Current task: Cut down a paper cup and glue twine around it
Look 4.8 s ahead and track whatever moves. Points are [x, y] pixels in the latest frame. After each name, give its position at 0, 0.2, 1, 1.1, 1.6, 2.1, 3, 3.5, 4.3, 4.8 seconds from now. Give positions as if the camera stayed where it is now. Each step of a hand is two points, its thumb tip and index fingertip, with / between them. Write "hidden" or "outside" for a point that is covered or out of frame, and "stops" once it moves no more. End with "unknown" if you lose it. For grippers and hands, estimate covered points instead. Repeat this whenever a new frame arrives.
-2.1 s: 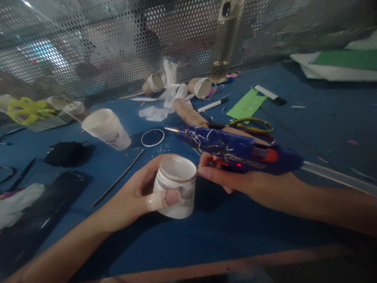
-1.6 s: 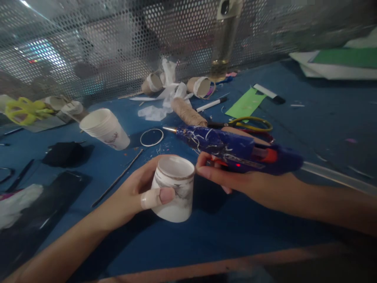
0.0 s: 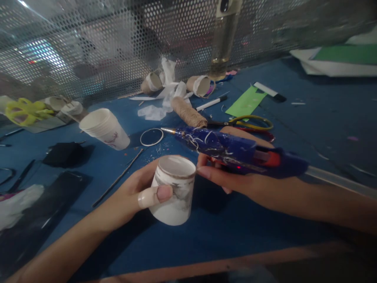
cut-down white paper cup with twine band: [173, 190] [176, 190] [175, 184] [174, 183] [167, 183] [162, 184] [154, 181] [148, 186] [139, 199] [146, 197]
blue hot glue gun: [239, 153] [235, 152] [234, 154] [234, 154] [241, 145] [241, 143] [233, 147] [226, 150] [244, 152] [243, 158]
left hand: [171, 185]/[188, 166] [176, 184]/[186, 163] [188, 197]/[186, 165] [184, 191]/[185, 161] [172, 175]/[175, 153] [162, 180]/[171, 154] [151, 179]/[163, 151] [138, 192]/[158, 155] [125, 210]/[153, 163] [134, 203]/[159, 165]
right hand: [197, 181]/[208, 166] [194, 176]/[207, 163] [191, 179]/[207, 162] [190, 178]/[204, 162] [201, 159]/[203, 162] [202, 152]/[205, 166] [191, 162]/[197, 162] [193, 168]/[193, 152] [193, 177]/[196, 165] [194, 188]/[198, 182]

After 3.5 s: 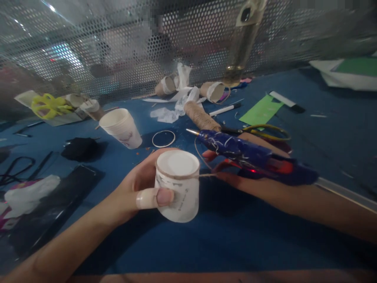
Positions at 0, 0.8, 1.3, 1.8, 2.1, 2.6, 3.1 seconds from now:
cut-down white paper cup with twine band: [177, 186] [171, 197] [177, 196] [180, 198] [180, 199] [180, 205] [172, 201]
blue hot glue gun: [253, 157] [281, 161] [284, 167] [286, 172] [284, 195] [272, 184] [257, 142]
left hand: [172, 191]/[184, 157] [160, 206]/[181, 164] [169, 201]/[187, 166] [174, 203]/[191, 167] [176, 204]/[194, 167] [177, 211]/[207, 186] [154, 204]/[192, 175]
right hand: [216, 172]/[217, 156] [222, 181]/[223, 170] [228, 191]/[227, 187] [219, 201]/[225, 202] [220, 211]/[232, 206] [217, 212]/[224, 192] [225, 147]/[226, 144]

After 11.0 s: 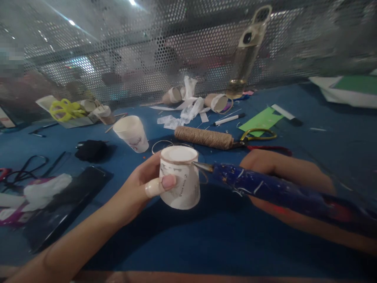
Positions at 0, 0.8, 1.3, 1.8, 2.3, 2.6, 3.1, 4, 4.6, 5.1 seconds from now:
blue hot glue gun: [286, 195] [285, 200] [284, 202] [285, 204] [282, 204] [281, 202] [277, 202] [277, 202] [277, 203] [275, 208]
left hand: [174, 175]/[186, 156] [179, 180]/[183, 154] [178, 182]/[180, 151] [181, 183]/[182, 151] [180, 182]/[182, 152] [180, 182]/[180, 151] [185, 188]/[179, 150] [183, 184]/[179, 150] [176, 180]/[186, 153] [187, 193]/[187, 161]
right hand: [241, 186]/[254, 189] [251, 172]/[258, 191] [246, 176]/[259, 193] [253, 174]/[259, 193] [256, 174]/[260, 193] [250, 175]/[260, 191] [253, 175]/[258, 192] [258, 174]/[256, 192] [257, 173]/[254, 192] [257, 176]/[257, 196]

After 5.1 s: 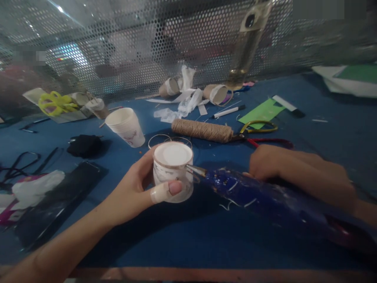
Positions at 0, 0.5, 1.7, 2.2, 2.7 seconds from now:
left hand: [182, 190]/[183, 154] [174, 182]/[182, 156] [176, 185]/[184, 159] [173, 185]/[180, 154] [172, 184]/[180, 149]
right hand: [260, 169]/[259, 191] [253, 163]/[256, 187] [267, 176]/[256, 189] [256, 177]/[254, 185] [265, 169]/[254, 185]

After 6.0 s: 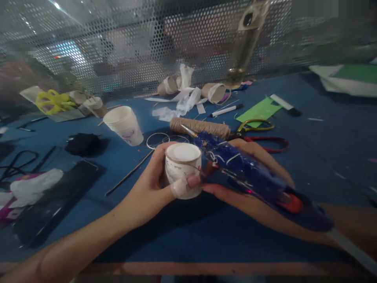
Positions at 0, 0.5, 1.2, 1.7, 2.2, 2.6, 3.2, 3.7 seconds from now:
cut-down white paper cup with twine band: [183, 170] [184, 168] [178, 167] [180, 168] [182, 170] [185, 172] [187, 176] [188, 178]
blue hot glue gun: [256, 175] [263, 169] [262, 155] [256, 142] [247, 141] stops
left hand: [198, 175]/[186, 148] [198, 175]/[187, 148] [193, 175]/[181, 149] [193, 178]/[182, 150] [192, 179]/[187, 153] [195, 185]/[189, 154] [195, 180]/[193, 158] [194, 181]/[196, 160]
right hand: [204, 187]/[218, 166] [211, 172]/[223, 162] [208, 161]/[214, 160] [209, 156]/[216, 162] [204, 159]/[216, 164] [203, 159]/[217, 166] [203, 160]/[221, 169] [206, 161]/[222, 168]

